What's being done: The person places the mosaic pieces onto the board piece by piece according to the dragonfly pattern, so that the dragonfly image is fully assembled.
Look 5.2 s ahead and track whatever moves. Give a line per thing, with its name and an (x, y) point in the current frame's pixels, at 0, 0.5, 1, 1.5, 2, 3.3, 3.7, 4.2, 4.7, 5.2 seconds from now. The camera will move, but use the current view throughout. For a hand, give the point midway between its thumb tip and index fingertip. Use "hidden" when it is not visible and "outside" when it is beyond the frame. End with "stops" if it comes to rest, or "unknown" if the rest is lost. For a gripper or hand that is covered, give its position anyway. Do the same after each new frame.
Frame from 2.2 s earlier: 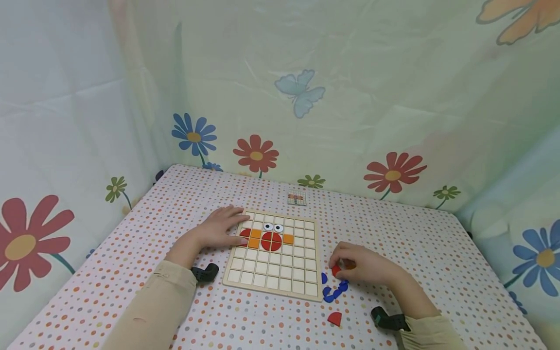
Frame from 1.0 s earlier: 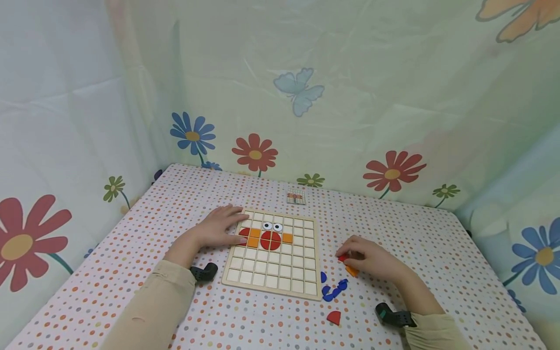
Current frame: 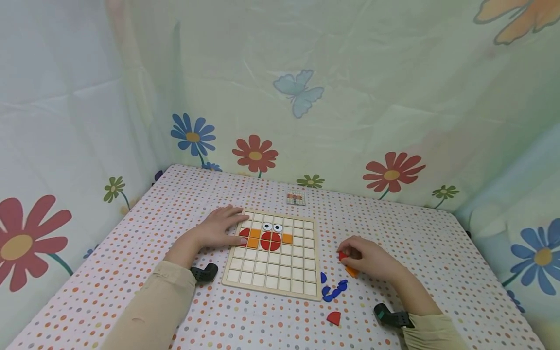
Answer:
red quarter-circle mosaic piece: (342, 256) (337, 245) (317, 236) (299, 238) stops
orange square mosaic piece: (352, 271) (352, 271) (352, 271) (352, 271) (352, 271) (352, 271) (352, 269) (350, 269) (350, 267) (346, 253)
right hand: (352, 256) (346, 247) (327, 238) (308, 239) (306, 240) (353, 251) (361, 262) (362, 268) (361, 268) (358, 255)

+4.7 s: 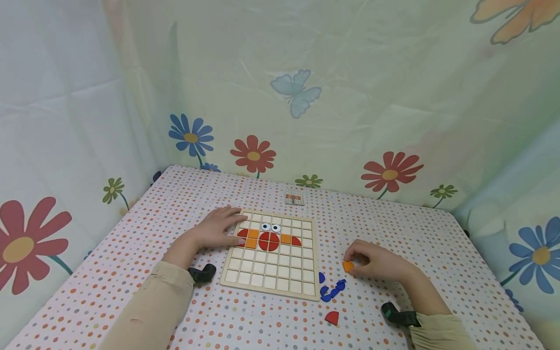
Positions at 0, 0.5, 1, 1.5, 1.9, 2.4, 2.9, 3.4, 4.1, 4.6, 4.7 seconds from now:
orange square mosaic piece: (348, 266) (344, 253) (325, 243) (306, 243) (291, 248) (285, 248) stops
right hand: (360, 267) (356, 254) (337, 245) (316, 245) (301, 247) (295, 248) (295, 248) (313, 249) (349, 293) (346, 318) (345, 319)

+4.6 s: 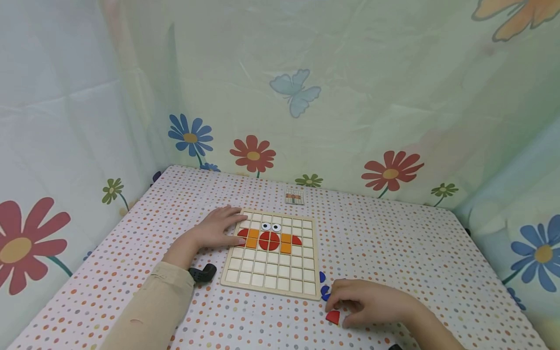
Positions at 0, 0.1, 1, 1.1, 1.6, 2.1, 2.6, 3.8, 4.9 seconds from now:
red quarter-circle mosaic piece: (333, 317) (334, 317) (336, 317) (336, 316) (332, 291) (312, 250) (297, 246) (296, 249) (296, 250)
right hand: (346, 318) (345, 319) (347, 319) (347, 317) (343, 292) (323, 253) (309, 248) (304, 248) (323, 249)

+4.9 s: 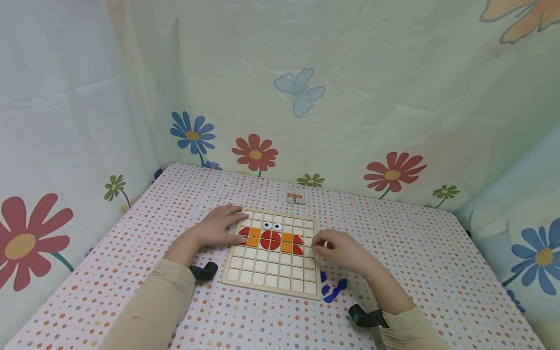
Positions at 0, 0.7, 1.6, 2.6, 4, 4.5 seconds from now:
blue semicircle mosaic piece: (343, 282) (343, 282) (334, 273) (328, 265) (265, 253) (265, 254)
right hand: (324, 249) (346, 272) (346, 272) (341, 265) (277, 254) (276, 256)

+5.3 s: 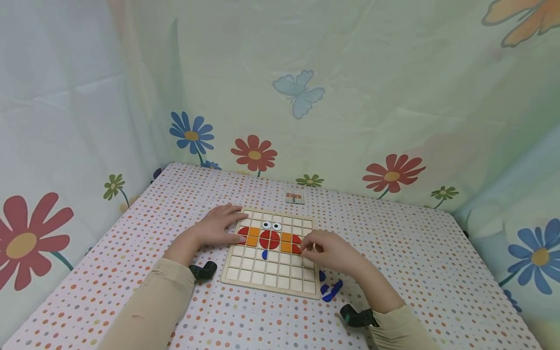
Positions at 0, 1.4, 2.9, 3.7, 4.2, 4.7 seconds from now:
blue semicircle mosaic piece: (322, 276) (322, 276) (314, 262) (282, 254) (271, 254) (271, 256)
right hand: (313, 254) (333, 275) (327, 264) (295, 255) (284, 255) (284, 255)

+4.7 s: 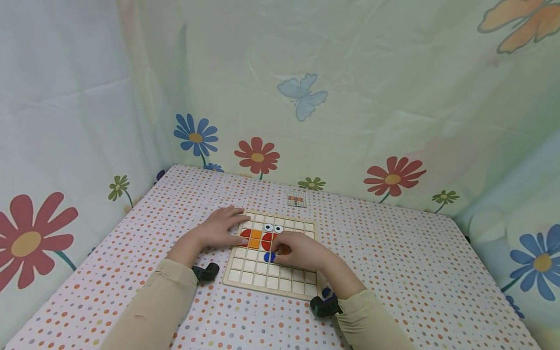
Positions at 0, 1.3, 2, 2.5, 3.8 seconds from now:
blue semicircle mosaic piece: (326, 292) (326, 292) (326, 292) (324, 288) (324, 280)
right hand: (286, 257) (340, 264) (339, 281) stops

